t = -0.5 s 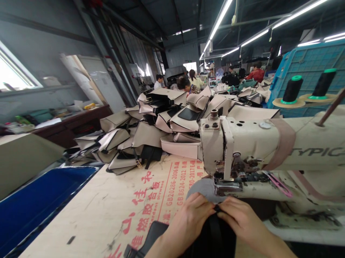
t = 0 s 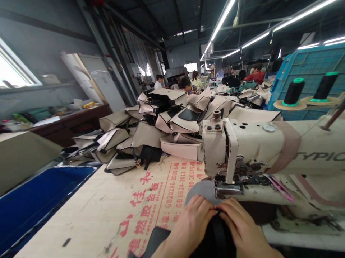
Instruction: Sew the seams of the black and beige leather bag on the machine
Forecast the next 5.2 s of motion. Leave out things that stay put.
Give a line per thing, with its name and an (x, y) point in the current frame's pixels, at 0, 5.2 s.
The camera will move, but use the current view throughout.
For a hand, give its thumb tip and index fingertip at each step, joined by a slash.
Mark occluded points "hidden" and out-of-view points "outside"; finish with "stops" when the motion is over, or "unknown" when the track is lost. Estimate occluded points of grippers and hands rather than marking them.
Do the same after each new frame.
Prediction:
black and beige leather bag: (210, 239) (176, 201)
right hand: (223, 216)/(216, 212) (217, 191)/(213, 193)

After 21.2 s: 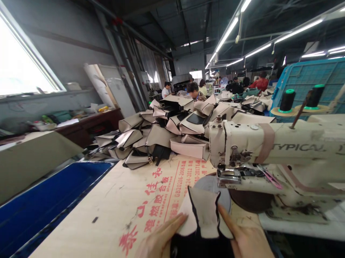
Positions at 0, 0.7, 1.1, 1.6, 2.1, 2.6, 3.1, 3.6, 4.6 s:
black and beige leather bag: (204, 228) (214, 220) (214, 215) stops
right hand: (235, 236)/(217, 207) (226, 211)/(219, 197) (225, 204)/(216, 196) (225, 210)/(215, 204) (226, 213)/(218, 214) (226, 212)/(218, 212) (225, 213)/(219, 213) (224, 209)/(227, 217) (221, 204)/(216, 205)

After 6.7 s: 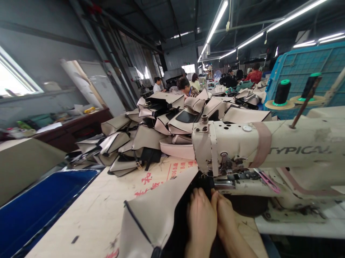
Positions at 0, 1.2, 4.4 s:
black and beige leather bag: (170, 219) (171, 212) (133, 207)
left hand: (212, 198)/(204, 195) (208, 182)/(204, 193) (207, 181)/(209, 182)

